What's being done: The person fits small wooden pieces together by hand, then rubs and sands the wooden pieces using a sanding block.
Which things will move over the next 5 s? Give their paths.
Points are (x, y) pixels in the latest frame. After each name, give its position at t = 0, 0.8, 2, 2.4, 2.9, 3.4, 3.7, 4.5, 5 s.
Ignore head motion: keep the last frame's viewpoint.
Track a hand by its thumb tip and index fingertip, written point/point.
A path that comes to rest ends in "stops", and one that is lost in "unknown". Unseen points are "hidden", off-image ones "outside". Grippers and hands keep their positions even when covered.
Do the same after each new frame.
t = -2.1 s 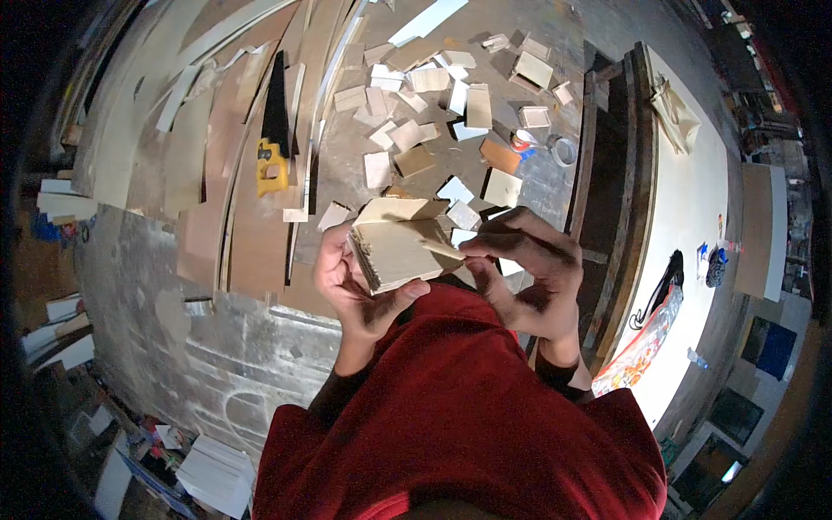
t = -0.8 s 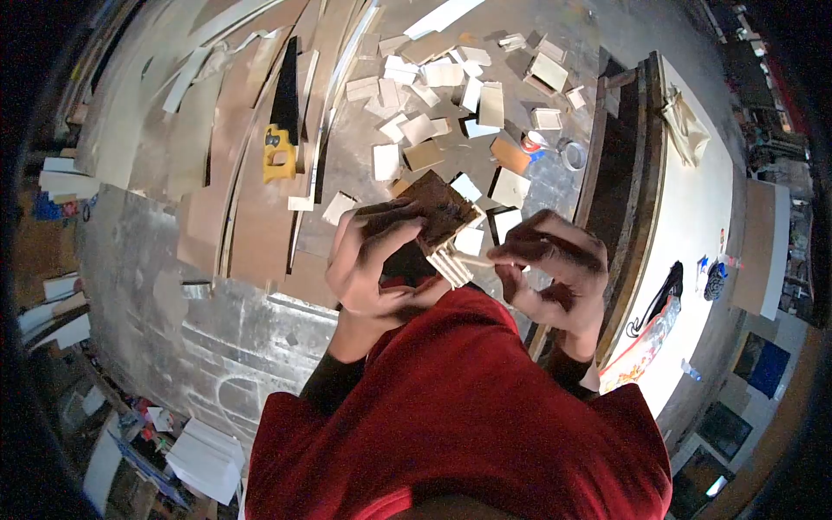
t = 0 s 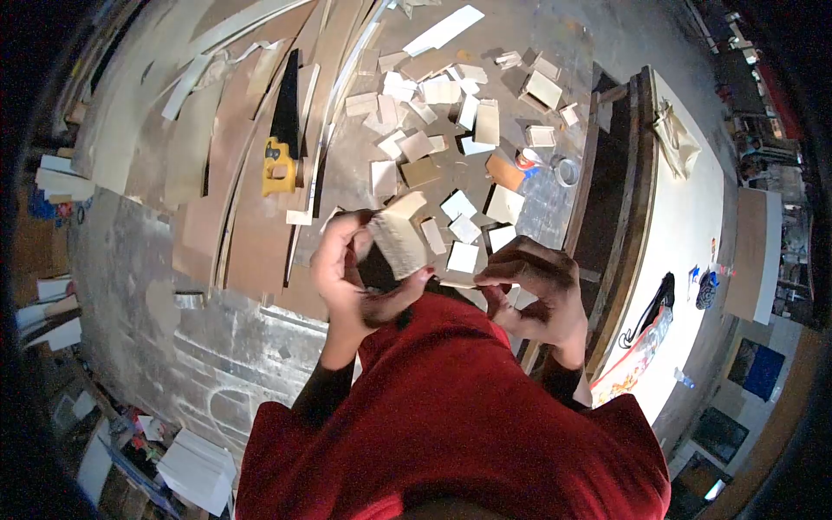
three-sided plywood assembly: (399, 237) (379, 202) (504, 29) (498, 37) stops
small plywood piece: (387, 110) (387, 110) (387, 110) (387, 110) (387, 110) (381, 112) (365, 121) (381, 168) (427, 207)
small plywood piece: (399, 91) (399, 91) (399, 91) (399, 91) (399, 91) (399, 91) (395, 91) (409, 132) (458, 199)
left hand: (423, 272)/(374, 219) (352, 223)/(359, 215) (387, 202)/(368, 183) (386, 182)/(372, 163) (374, 143)/(380, 165) (393, 111)/(375, 105) (372, 125)/(368, 115) (382, 181)/(378, 145) (432, 237)/(404, 182)
right hand: (490, 307)/(481, 280) (441, 226)/(430, 210) (521, 34)/(524, 38) (511, 39)/(519, 41) (528, 26)/(528, 27) (403, 95)/(400, 81) (397, 103)/(397, 89) (424, 153)/(411, 124) (461, 238)/(446, 187)

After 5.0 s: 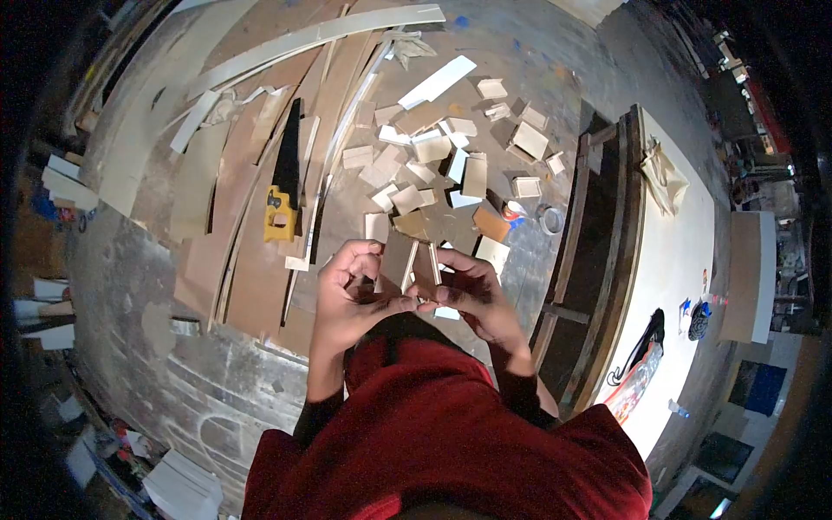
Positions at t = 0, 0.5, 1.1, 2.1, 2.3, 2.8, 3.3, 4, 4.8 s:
small plywood piece: (408, 268) (424, 311) (436, 337) (447, 378) (435, 377) (399, 315) (347, 279) (363, 266) (386, 293)
small plywood piece: (433, 265) (468, 314) (470, 348) (480, 383) (467, 387) (417, 327) (356, 267) (362, 248) (392, 279)
small plywood piece: (420, 170) (420, 170) (420, 170) (420, 170) (420, 170) (420, 170) (419, 183) (417, 211) (413, 274)
left hand: (409, 298)/(387, 250) (432, 314)/(435, 292) (445, 354)/(447, 317) (473, 400)/(463, 349) (475, 388)/(449, 340) (417, 335)/(411, 307) (332, 275)/(353, 253) (351, 272)/(362, 240) (375, 300)/(372, 258)
right hand: (433, 299)/(423, 253) (474, 314)/(454, 309) (473, 350)/(466, 329) (476, 379)/(484, 361) (468, 380)/(476, 363) (424, 343)/(421, 315) (423, 176)/(426, 168) (433, 215)/(427, 209) (428, 298)/(420, 266)

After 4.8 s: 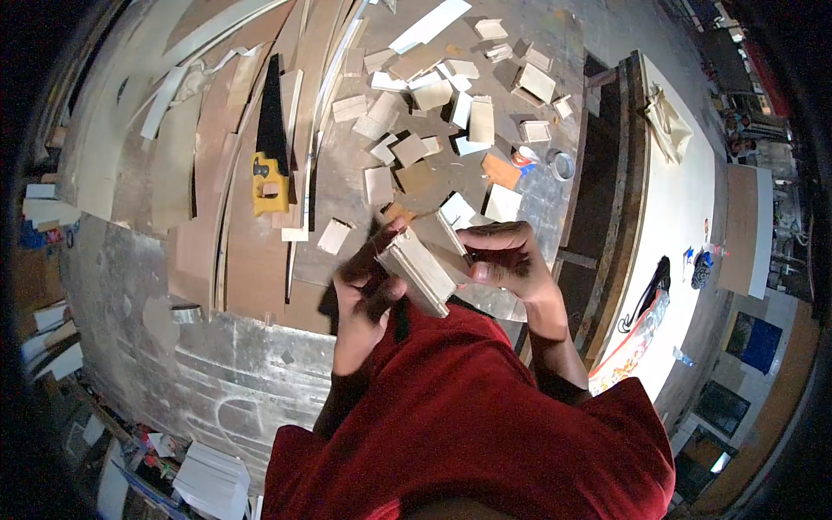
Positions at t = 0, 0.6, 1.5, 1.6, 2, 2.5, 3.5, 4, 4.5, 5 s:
small plywood piece: (416, 270) (432, 273) (453, 264) (457, 264) (462, 274) (446, 273) (453, 272) (460, 267) (458, 267) (473, 274)
small plywood piece: (423, 255) (460, 286) (477, 280) (479, 279) (475, 288) (456, 280) (466, 281) (477, 277) (475, 278) (485, 281)
small plywood piece: (442, 242) (488, 276) (507, 284) (507, 281) (503, 276) (468, 268) (486, 275) (504, 277) stops
left hand: (407, 283)/(392, 228) (422, 273)/(439, 239) (432, 268)/(435, 229) (442, 263)/(444, 236) (455, 274)/(453, 253) (449, 287)/(449, 267) (454, 287)/(440, 244) (453, 285)/(444, 249) (451, 288)/(441, 258) (462, 295)/(455, 270)
right hand: (468, 272)/(455, 236) (492, 314)/(480, 233) (497, 325)/(496, 247) (497, 320)/(494, 245) (496, 306)/(489, 244) (471, 280)/(459, 250) (476, 306)/(472, 256) (488, 308)/(491, 250) (489, 308)/(491, 252) (494, 308)/(492, 254)

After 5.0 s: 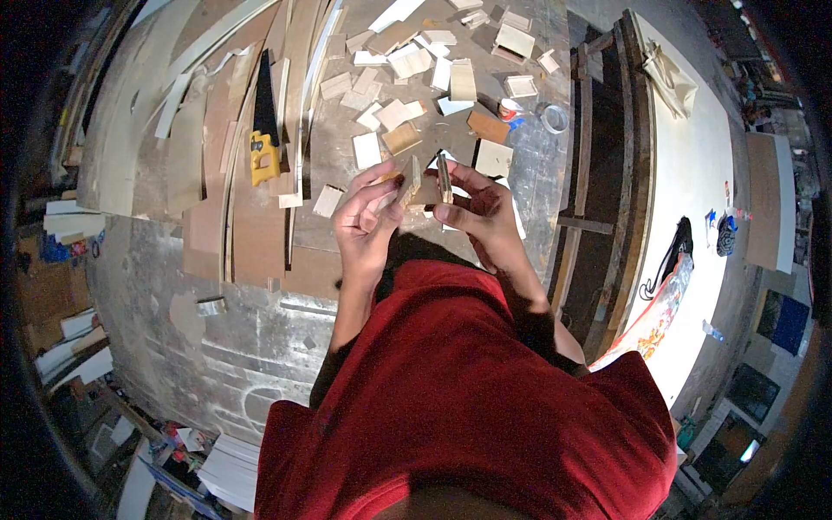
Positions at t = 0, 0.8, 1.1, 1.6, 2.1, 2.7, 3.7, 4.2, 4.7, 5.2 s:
small plywood piece: (411, 182) (424, 168) (426, 161) (431, 161) (429, 181) (422, 195) (351, 210) (344, 196) (359, 207) (357, 211)
small plywood piece: (426, 190) (442, 174) (446, 169) (450, 177) (454, 194) (451, 193) hidden hidden hidden hidden
small plywood piece: (443, 178) (466, 166) (471, 160) (470, 166) (479, 182) (479, 198) (386, 204) stops
white sanding block: (512, 211) (512, 211) (512, 211) (512, 211) (512, 211) (512, 211) (512, 211) (512, 211) (512, 211) (500, 198)
left hand: (401, 203)/(394, 181) (438, 201)/(416, 174) (448, 198)/(417, 169) (444, 192)/(411, 168) (459, 241)/(410, 189) (441, 239)/(411, 210) (356, 217)/(355, 219) (348, 201)/(341, 201) (352, 215)/(350, 224) (361, 223)/(344, 212)
right hand: (434, 212)/(440, 169) (453, 199)/(459, 154) (461, 191)/(463, 150) (482, 188)/(456, 160) (472, 242)/(478, 142) (463, 263)/(494, 141) (390, 213)/(388, 185) (427, 182)/(435, 173) (389, 218)/(403, 211) (500, 217)/(520, 197)

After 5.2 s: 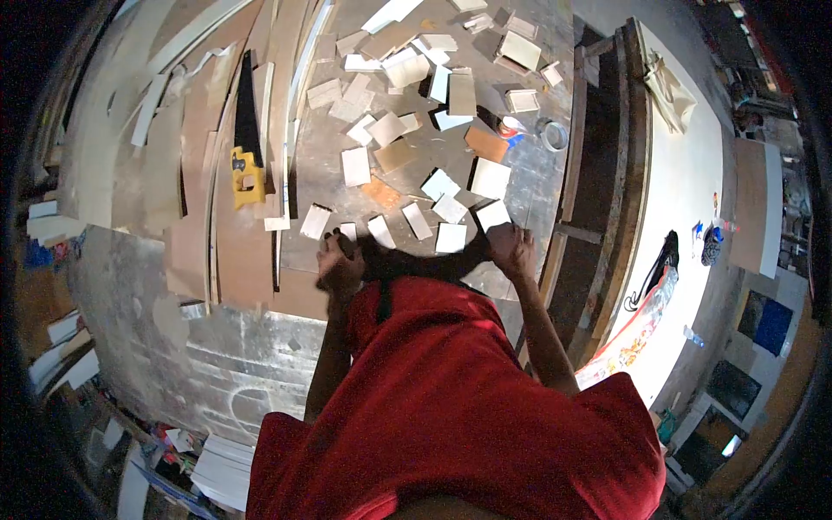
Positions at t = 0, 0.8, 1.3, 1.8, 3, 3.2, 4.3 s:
small plywood piece: (347, 234) (377, 267) (430, 323) (473, 292) (427, 243) (429, 244) hidden
white sanding block: (495, 222) (418, 262) (527, 222) (545, 261) (520, 213) (527, 222) (501, 304)
left hand: (352, 246)/(334, 235) (364, 285)/(386, 295) (418, 346)/(421, 305) (472, 307)/(447, 298) (405, 237)/(438, 240) (430, 269)/(435, 219) (455, 332)/(443, 309)
right hand: (495, 242)/(516, 223) (441, 315)/(434, 258) (503, 306)/(525, 219) (559, 350)/(576, 263) (530, 285)/(541, 212) (530, 298)/(548, 222) (517, 374)/(516, 301)

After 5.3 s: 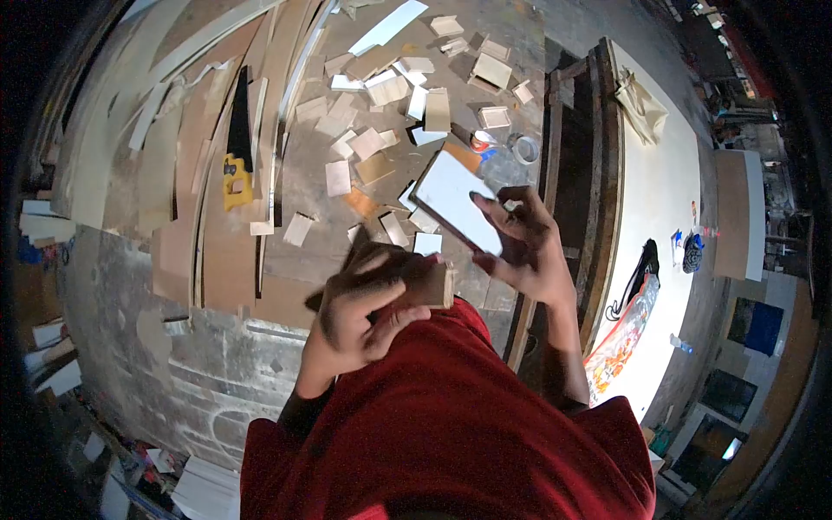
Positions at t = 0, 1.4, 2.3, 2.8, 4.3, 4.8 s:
small plywood piece: (426, 285) (396, 276) (393, 301) (398, 313) (361, 263) (349, 265)
white sanding block: (459, 203) (464, 193) (422, 243) (436, 265) (430, 269) (439, 275)
left hand: (424, 307)/(409, 285) (382, 262)/(404, 278) (376, 262)/(398, 280) (388, 281)/(391, 273) (372, 261)/(364, 241) (335, 250)/(337, 238)
right hand: (482, 268)/(483, 206) (452, 268)/(469, 198) (450, 324)/(437, 247) (486, 335)/(457, 260) (452, 322)/(451, 262) (460, 329)/(455, 271)

